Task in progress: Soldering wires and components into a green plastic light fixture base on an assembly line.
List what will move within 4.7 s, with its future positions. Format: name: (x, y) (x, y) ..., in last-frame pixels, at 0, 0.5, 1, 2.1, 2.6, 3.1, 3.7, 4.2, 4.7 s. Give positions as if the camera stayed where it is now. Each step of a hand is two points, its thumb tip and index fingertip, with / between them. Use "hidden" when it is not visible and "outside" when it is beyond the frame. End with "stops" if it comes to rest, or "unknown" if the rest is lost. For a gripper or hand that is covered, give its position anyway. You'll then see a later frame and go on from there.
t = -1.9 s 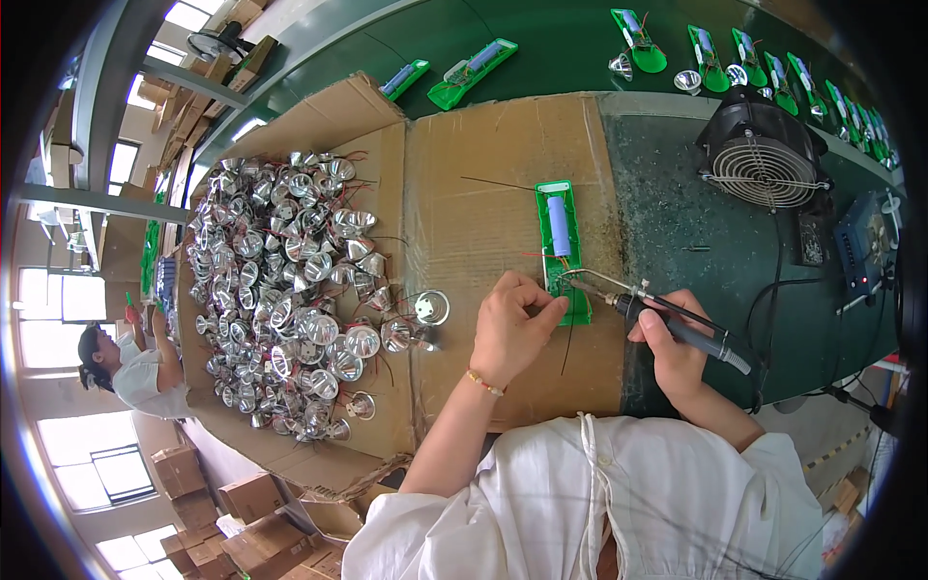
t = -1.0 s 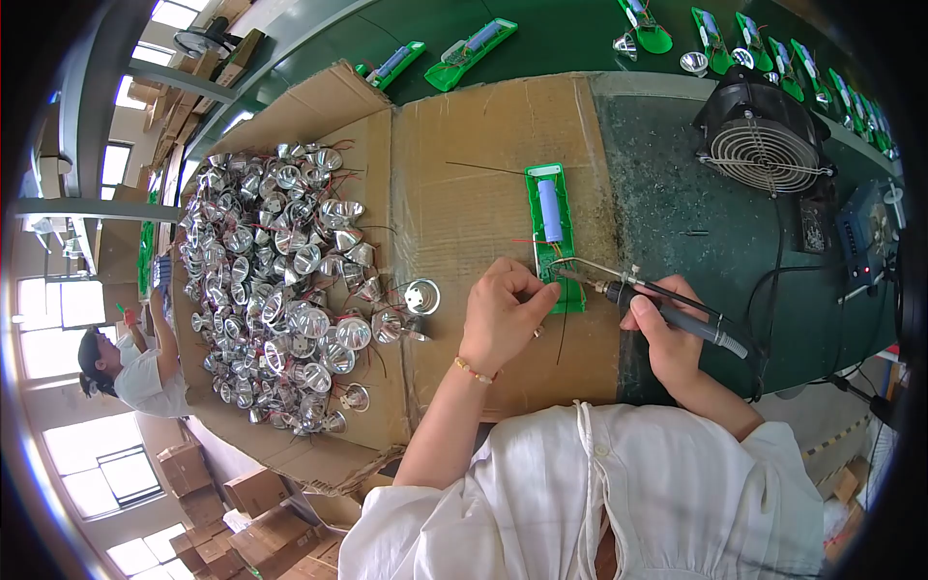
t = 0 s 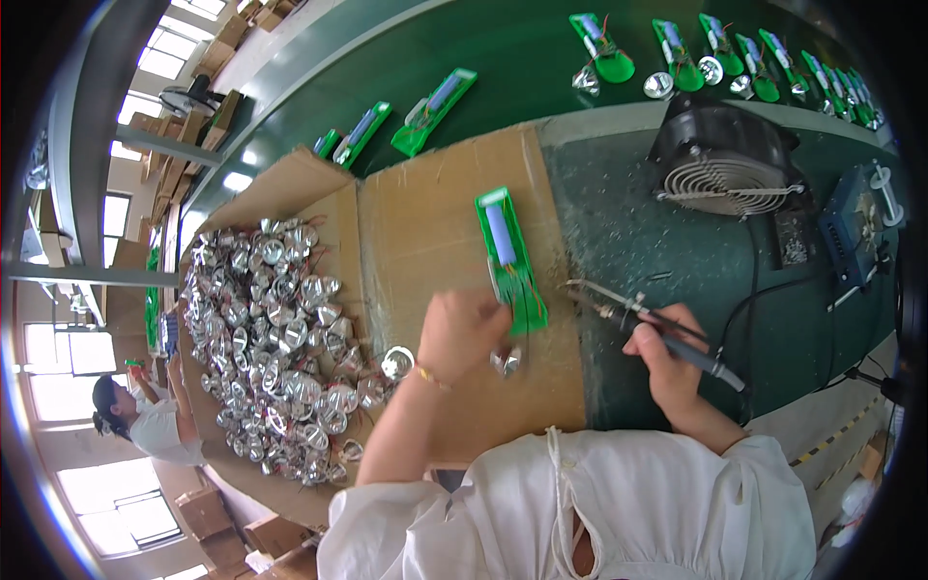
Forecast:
soldering iron with solder feeder: (657, 335) (655, 331) (658, 325) (655, 332) (650, 356) (615, 373) (613, 368) (604, 359) (610, 358)
green fixture base with battery: (510, 261) (533, 78) stops
green fixture base with battery: (434, 110) (440, 111) (497, 304) stops
silver reflector cup with wires: (505, 360) (523, 125) stops
silver reflector cup with wires: (397, 362) (397, 362) (397, 362) (428, 339) (389, 361) (377, 369) stops
left hand: (503, 297)/(502, 306) (440, 152)/(411, 130) (428, 367)/(378, 340) (435, 367)/(425, 367) (374, 380)/(366, 368) (475, 361)/(470, 362) (483, 341)/(477, 343) (490, 352)/(485, 351) (492, 351)/(485, 351)
right hand: (641, 325)/(646, 320) (626, 321)/(633, 317) (640, 314)/(642, 309) (641, 322)/(643, 317) (638, 347)/(642, 340) (594, 375)/(606, 360) (586, 364)/(598, 353) (579, 353)/(589, 347) (587, 350)/(594, 344)

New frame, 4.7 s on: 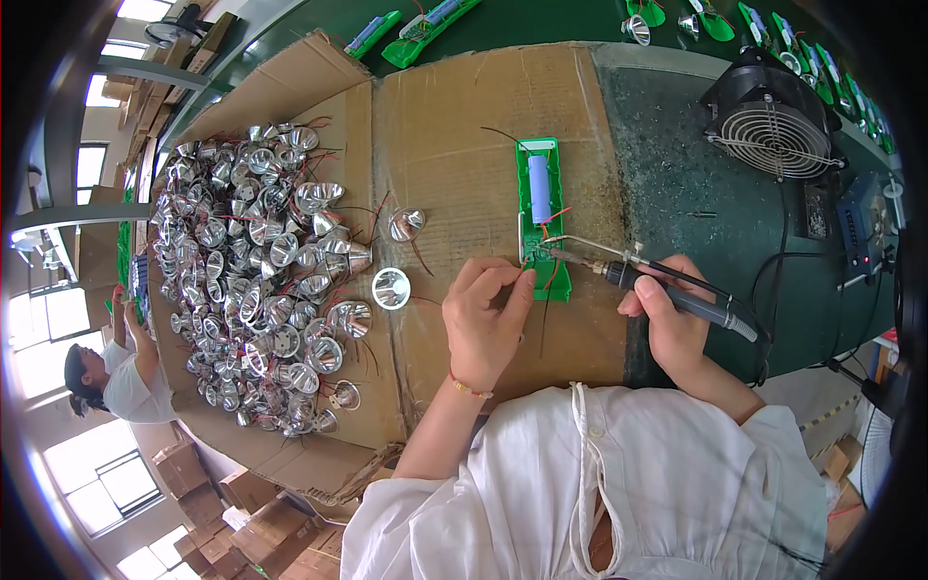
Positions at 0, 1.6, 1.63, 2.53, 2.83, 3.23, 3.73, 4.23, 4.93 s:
soldering iron with solder feeder: (661, 290) (679, 294) (677, 283) (565, 248) (563, 254) (584, 242) (691, 276) (701, 276) (705, 321)
green fixture base with battery: (542, 219) (542, 219) (542, 219) (542, 219) (542, 219) (552, 215) (641, 3) stops
green fixture base with battery: (431, 29) (431, 29) (431, 29) (431, 29) (431, 29) (431, 29) outside (544, 147) (548, 233)
silver reflector cup with wires: hidden (529, 343) (531, 343) (531, 337) (541, 340) (559, 358) (613, 29) stops
left hand: (528, 274)/(519, 274) (533, 266)/(527, 267) (535, 265)/(529, 266) (518, 259)/(515, 249) (520, 275)/(520, 256) (517, 261)/(512, 253) (520, 8)/outside (539, 209)/(504, 181) (407, 213)/(406, 214)
right hand: (639, 279)/(644, 274) (651, 295)/(666, 269) (649, 291)/(668, 264) (557, 256)/(546, 223) (551, 253)/(543, 225) (561, 257)/(569, 215) (669, 265)/(677, 244) (680, 266)/(689, 245) (680, 312)/(691, 290)

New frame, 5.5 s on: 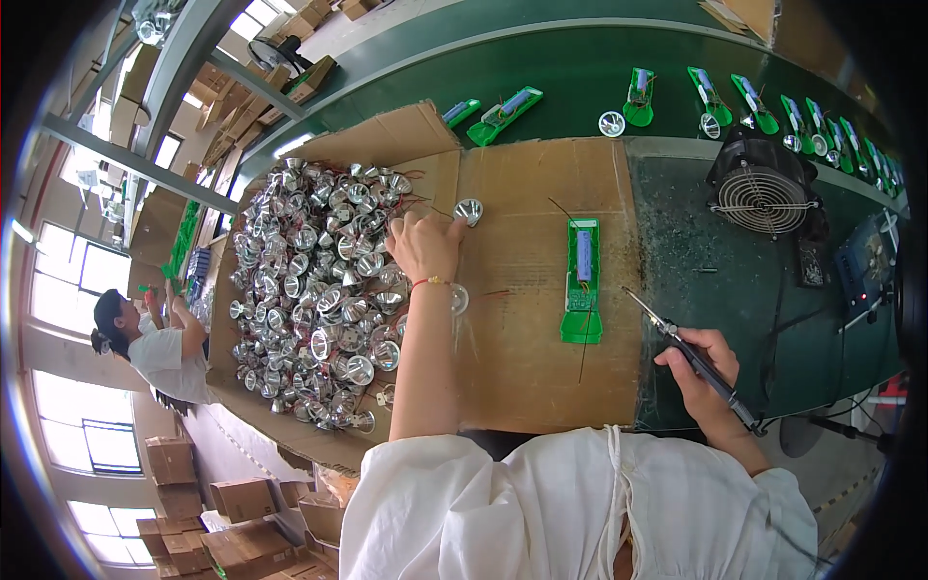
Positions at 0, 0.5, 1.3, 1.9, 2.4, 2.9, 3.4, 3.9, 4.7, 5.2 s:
soldering iron with solder feeder: (693, 357) (677, 361) (660, 347) (662, 345) (671, 345) (673, 350) (670, 351) (678, 346) (718, 326) (712, 326)
green fixture base with battery: (581, 280) (581, 280) (581, 280) (581, 280) (581, 280) (581, 280) (581, 280) (581, 280) (613, 156) (625, 115)
green fixture base with battery: (505, 115) (505, 115) (505, 115) (505, 115) (505, 115) (505, 115) (505, 115) (505, 115) (505, 115) (562, 146)
silver reflector cup with wires: (468, 212) (524, 304) hidden hidden hidden (546, 351) hidden hidden (602, 208) (614, 132)
left hand: (460, 218)/(439, 219) (486, 270)/(489, 264) (563, 318)/(557, 323) (563, 317)/(557, 322) (564, 316)/(558, 321) (554, 312)/(552, 312) (574, 323)/(565, 323) (576, 323)/(566, 324) (592, 178)/(583, 187) (559, 184)/(534, 146)
right hand: (670, 350)/(679, 333) (655, 356)/(667, 338) (641, 342)/(647, 330) (641, 338)/(647, 326) (648, 336)/(653, 325) (652, 343)/(658, 332) (649, 346)/(656, 334) (662, 344)/(668, 330) (698, 313)/(702, 306) (696, 318)/(699, 310)

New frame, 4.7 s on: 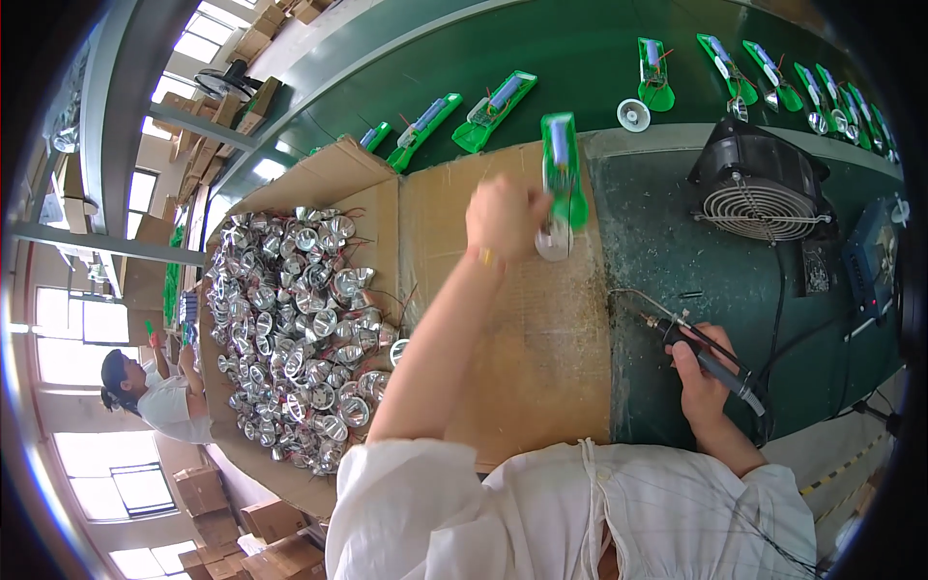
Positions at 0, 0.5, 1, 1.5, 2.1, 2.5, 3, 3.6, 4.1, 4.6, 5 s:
soldering iron with solder feeder: (699, 355) (692, 353) (689, 348) (640, 402) (638, 399) (634, 397) (640, 393) (636, 397) (643, 391) (645, 387) (633, 384)
green fixture base with battery: (564, 170) (617, 90) stops
green fixture base with battery: (493, 112) (501, 167) (539, 321) stops
silver reflector cup with wires: (552, 241) (559, 154) stops
left hand: (544, 195)/(537, 205) (508, 207)/(476, 164) (429, 350)/(417, 333) (517, 361)/(513, 363) (529, 364)/(526, 363) (530, 363)/(526, 364) (531, 362)/(524, 364) (534, 365)/(527, 365) (532, 363)/(526, 366) (533, 359)/(526, 362) (528, 353)/(523, 361)
right hand: (675, 343)/(681, 332) (674, 346)/(678, 334) (676, 342)/(679, 326) (618, 398)/(628, 382) (613, 392)/(623, 376) (610, 392)/(618, 379) (620, 389)/(627, 373) (614, 392)/(621, 376) (620, 387)/(628, 369) (623, 385)/(631, 368) (608, 378)/(616, 368)

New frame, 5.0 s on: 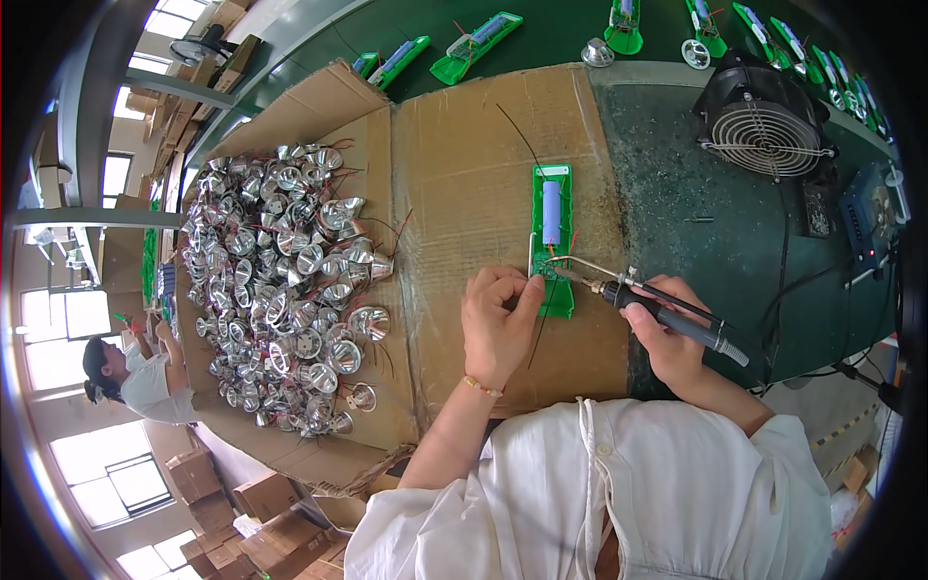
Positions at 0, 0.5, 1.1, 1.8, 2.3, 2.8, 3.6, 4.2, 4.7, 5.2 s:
soldering iron with solder feeder: (655, 310) (666, 311) (728, 269) (749, 259) (752, 248) (735, 242) (729, 238) (731, 228) stops
green fixture base with battery: (551, 239) (551, 239) (559, 225) (546, 31) stops
silver reflector cup with wires: hidden hidden (537, 335) (516, 75) stops
left hand: (537, 280)/(530, 290) (538, 280)/(532, 292) (543, 276)/(537, 282) (325, 110)/(358, 66) (468, 59)/(435, 45) (509, 72)/(483, 56) (528, 79)/(518, 76) (527, 78)/(518, 78) (532, 74)/(523, 76) (559, 69)/(516, 33)
right hand: (628, 303)/(635, 293) (637, 304)/(643, 291) (711, 258)/(711, 246) (732, 250)/(726, 236) (727, 247)/(727, 232) (731, 241)/(721, 233) (730, 236)/(710, 242) (737, 239)/(732, 225) (731, 235)/(726, 227) (730, 235)/(721, 224)

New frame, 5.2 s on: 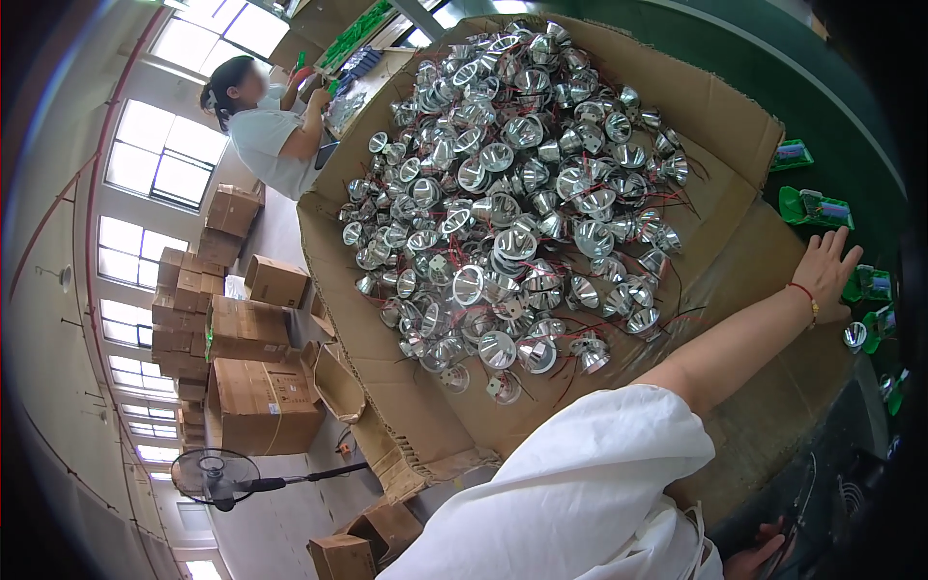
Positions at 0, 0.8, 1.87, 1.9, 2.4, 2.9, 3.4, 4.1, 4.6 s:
soldering iron with solder feeder: (790, 534) (767, 540) (724, 544) (723, 542) (729, 541) (732, 546) (731, 535) stops
green fixture base with battery: (815, 209) (778, 422) (744, 419) stops
silver reflector cup with wires: (592, 354) (592, 354) (592, 354) (592, 354) (592, 354) (592, 354) (654, 457) stops
left hand: (844, 309)/(852, 249) (727, 455)/(746, 417) (702, 439)/(696, 435) (702, 439)/(696, 435) (707, 441)/(697, 436) (708, 457)/(708, 447) (708, 433)/(699, 429) stops
right hand: (787, 535)/(790, 518) (770, 530)/(783, 515) (722, 528)/(733, 524) (721, 528)/(732, 524) (728, 526)/(738, 518) (732, 532)/(741, 523) (728, 518)/(736, 512) stops

